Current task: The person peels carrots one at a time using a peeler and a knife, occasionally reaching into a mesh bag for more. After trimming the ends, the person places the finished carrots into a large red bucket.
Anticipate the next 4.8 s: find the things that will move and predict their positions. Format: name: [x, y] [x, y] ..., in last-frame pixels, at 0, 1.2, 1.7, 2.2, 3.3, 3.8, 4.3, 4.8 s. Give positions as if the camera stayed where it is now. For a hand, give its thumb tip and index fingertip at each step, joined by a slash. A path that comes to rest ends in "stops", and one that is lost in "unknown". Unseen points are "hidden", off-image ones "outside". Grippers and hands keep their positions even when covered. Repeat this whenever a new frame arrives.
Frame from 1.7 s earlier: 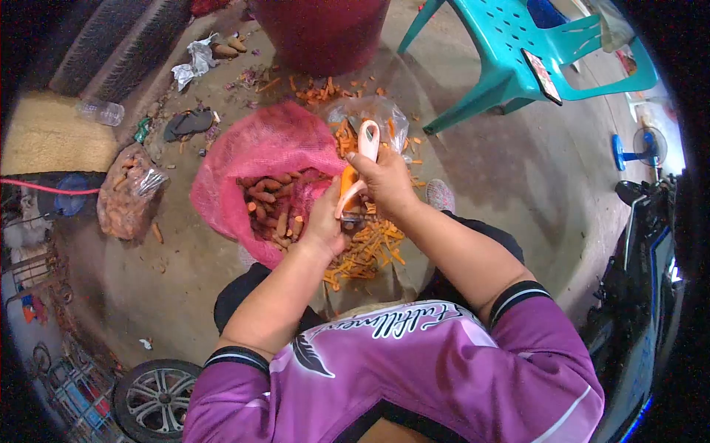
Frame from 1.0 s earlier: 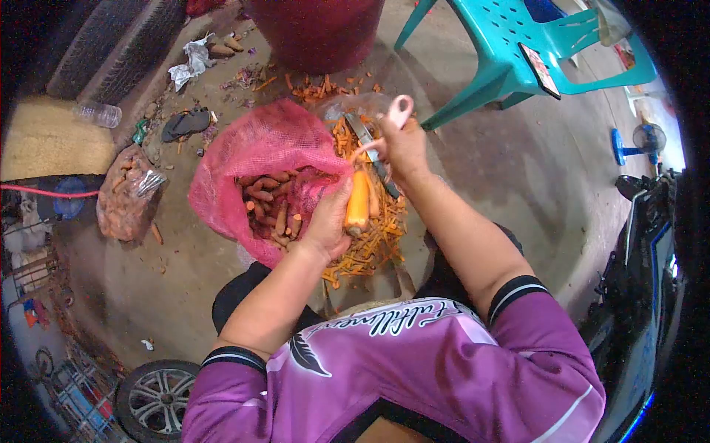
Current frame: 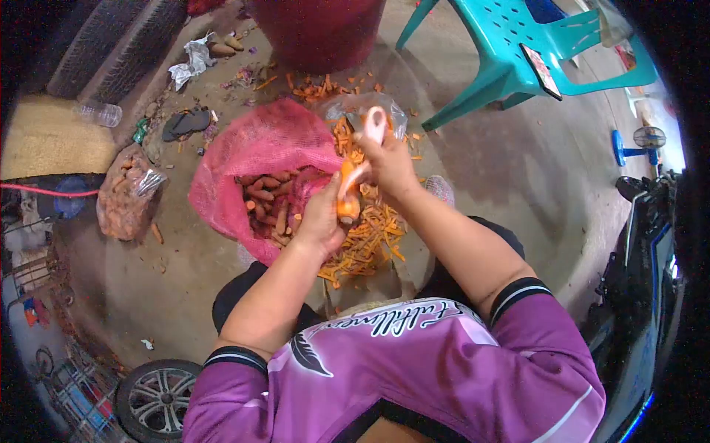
pale pink peeler: [368, 150] [379, 139] [426, 125] [421, 134] [421, 130] [416, 131] [409, 127] [404, 130]
short thick orange carrot: [348, 194] [348, 206] [359, 204] [360, 196] [358, 195] stops
left hand: [335, 174]/[355, 178] [338, 174]/[360, 186] [360, 185]/[372, 183] [373, 197]/[370, 183] [373, 197]/[367, 187] [365, 203]/[354, 187] [367, 195]/[358, 189] [373, 203]/[358, 194]
right hand: [362, 134]/[364, 137] [372, 123]/[376, 129] [387, 108]/[390, 116] [379, 115]/[383, 118] stops

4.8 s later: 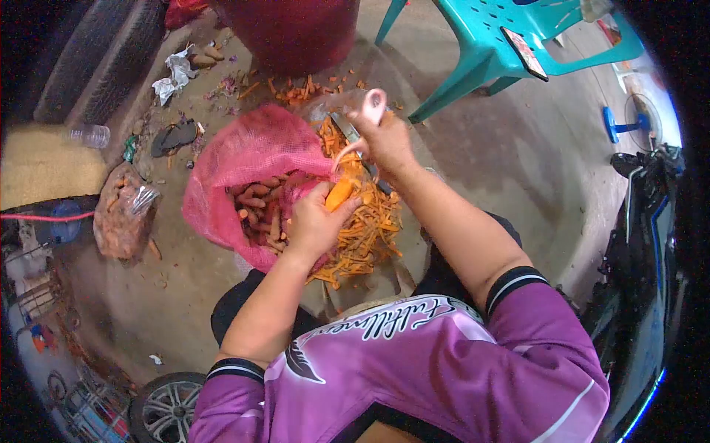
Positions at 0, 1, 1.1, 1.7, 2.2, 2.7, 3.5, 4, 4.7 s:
pale pink peeler: [366, 131] [361, 137] [361, 139] [363, 139] [371, 165] [352, 207] stops
large knife with black handle: [355, 142] [355, 142] [355, 142] [355, 142] [355, 142] [317, 125] [138, 222] [228, 180] [173, 188]
short thick orange carrot: [338, 195] [336, 198] [336, 197] [318, 188] [288, 178] [262, 172] [317, 215] [324, 214] [317, 192]
left hand: [358, 204]/[342, 195] [357, 203]/[343, 191] [356, 203]/[342, 191] [333, 183]/[325, 176] [277, 177]/[279, 172] [241, 178]/[266, 172] [337, 227]/[325, 215] [337, 223]/[332, 198] [333, 208]/[323, 188]
right hand: [355, 113]/[361, 118] [352, 113]/[353, 122] [353, 113]/[355, 121] [351, 131]/[362, 133] [358, 167]/[371, 166] [365, 166]/[371, 158] [333, 226]/[338, 174] [332, 234]/[345, 181] [325, 197]/[343, 175]

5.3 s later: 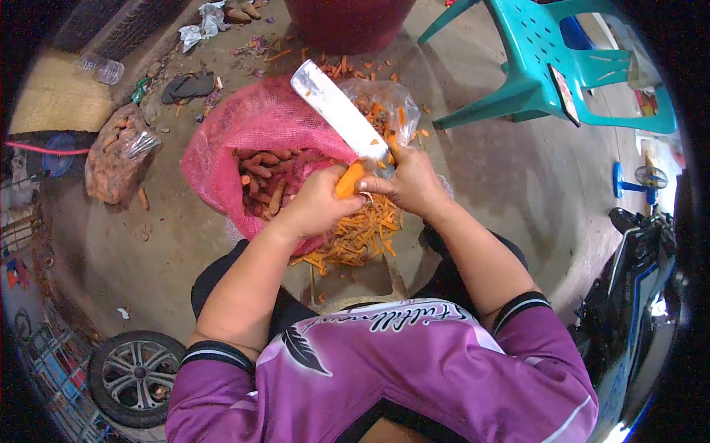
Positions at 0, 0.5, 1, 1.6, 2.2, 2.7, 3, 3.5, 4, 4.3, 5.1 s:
large knife with black handle: [353, 125] [388, 114] [364, 118] [364, 114] [338, 152] [337, 148] [390, 113] [360, 141] [362, 158] [377, 142] [408, 117]
short thick orange carrot: [349, 181] [347, 179] [353, 173] [351, 174] [348, 189] [343, 186] [345, 172] [368, 202] [376, 203] [375, 189] hidden
left hand: [361, 202]/[359, 182] [363, 188]/[368, 181] [365, 185]/[371, 169] [356, 187]/[356, 163] [356, 203]/[348, 185] [351, 200]/[343, 181] [356, 192]/[357, 164] [371, 224]/[378, 193] [381, 224]/[388, 196] [388, 206]/[386, 190] [335, 59]/[345, 71]
right hand: [357, 189]/[382, 158] [374, 150]/[383, 158] [364, 175]/[377, 160] [364, 187]/[384, 147] [366, 213]/[382, 161] [359, 200]/[382, 163] [376, 152]/[382, 154] [375, 224]/[382, 168] [383, 215]/[395, 175] [383, 186]/[400, 184] [404, 140]/[411, 157]

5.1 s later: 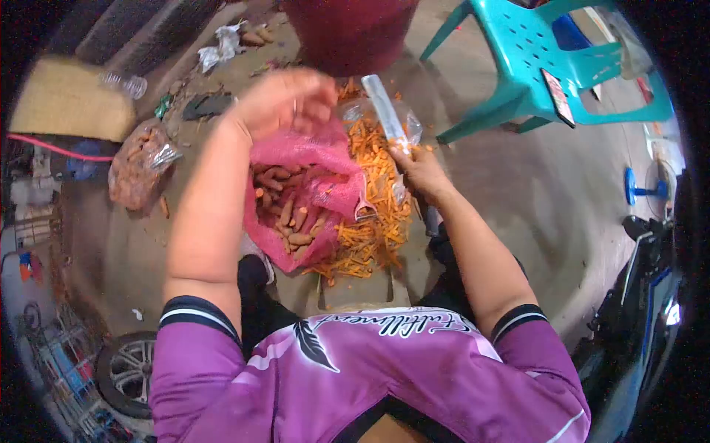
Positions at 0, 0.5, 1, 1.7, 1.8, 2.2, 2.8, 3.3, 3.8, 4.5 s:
pale pink peeler: [364, 207] [364, 207] [364, 207] [364, 207] [364, 203] [364, 187] [363, 159] [375, 132] [343, 146] [380, 120]
large knife with black handle: [394, 130] [387, 156] [370, 158] stops
long slender orange carrot: [286, 213] [286, 213] [289, 204] [282, 188] [283, 188] [278, 191] [286, 174] [322, 176] [324, 161] [330, 173]
left hand: [314, 84]/[326, 92] [287, 211]/[285, 202] [291, 198]/[285, 208] [279, 174]/[294, 179] [277, 173]/[295, 178] [274, 179]/[292, 183] [279, 156]/[300, 163] [317, 158]/[334, 163] [315, 152]/[334, 153] [320, 151]/[343, 159]
right hand: [390, 151]/[400, 167] [382, 169]/[397, 166] [359, 200]/[373, 190] [357, 215]/[363, 213] [357, 220]/[363, 218] [351, 210]/[359, 210] [361, 169]/[369, 169] [362, 113]/[357, 129] [325, 138]/[330, 145] [369, 108]/[373, 121]

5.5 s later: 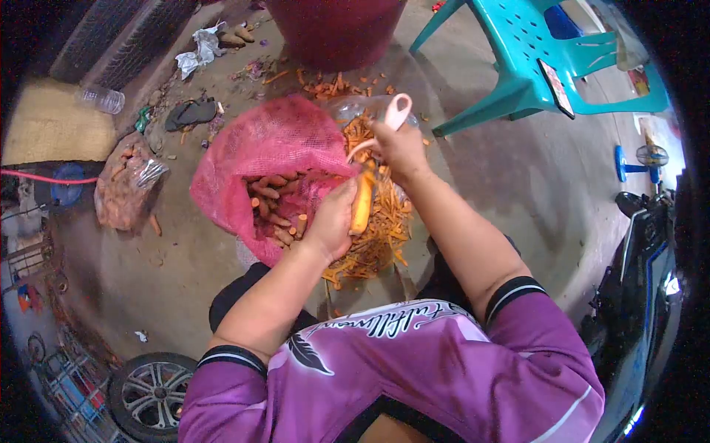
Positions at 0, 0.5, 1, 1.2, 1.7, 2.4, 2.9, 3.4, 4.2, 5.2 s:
pale pink peeler: [385, 133] [380, 140] [414, 120] [395, 132] [374, 155] [387, 143] [420, 124] [377, 156] [414, 129] [384, 153]
long slender orange carrot: [362, 203] [361, 200] [370, 200] [370, 207] [341, 183] [347, 189] [362, 196] [353, 202] [364, 205] [354, 212]
left hand: [352, 178]/[370, 180] [351, 177]/[366, 172] [361, 185]/[376, 184] [365, 191]/[374, 190] [334, 170]/[354, 173] [339, 176]/[358, 181] [353, 178]/[370, 190] [345, 182]/[362, 190] [355, 186]/[370, 195] [346, 187]/[363, 193]
right hand: [381, 120]/[386, 127] [365, 130]/[368, 142] [399, 112]/[403, 120] [384, 125]/[391, 131] [356, 150]/[360, 161] [372, 138]/[376, 147] [409, 113]/[411, 121] [365, 152]/[370, 159] [396, 120]/[398, 130] [370, 149]/[372, 157]

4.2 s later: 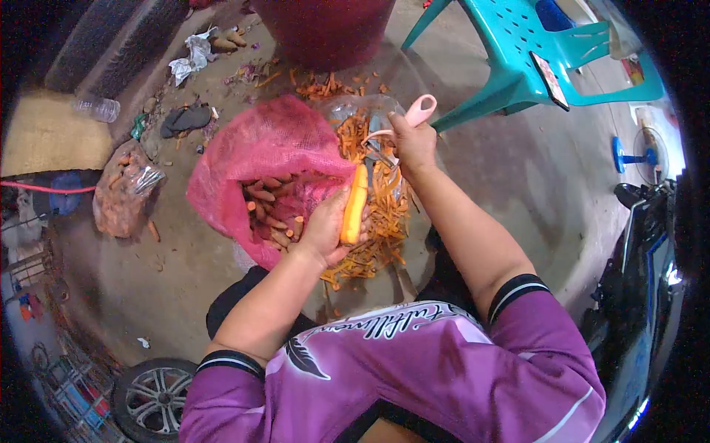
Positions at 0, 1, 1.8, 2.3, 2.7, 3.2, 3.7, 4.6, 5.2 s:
pale pink peeler: [403, 126] [373, 152] [387, 138] [408, 123] [406, 125] [382, 140] [368, 160] [377, 154] [369, 156]
long slender orange carrot: [355, 205] [346, 212] [349, 205] [361, 211] [358, 211] [342, 204] stops
left hand: [345, 186]/[361, 195] [337, 188]/[354, 193] [343, 182]/[357, 186] [351, 190]/[372, 192] [352, 189]/[373, 197] [335, 179]/[356, 182] [335, 179]/[354, 177] [326, 175]/[349, 178] [334, 178]/[352, 191]
right hand: [385, 118]/[388, 128] [359, 149]/[362, 156] [375, 129]/[378, 134] [392, 115]/[396, 123] [392, 114]/[396, 125] [366, 134]/[371, 143] [349, 160]/[354, 163] [355, 150]/[358, 155] [352, 152]/[359, 155]

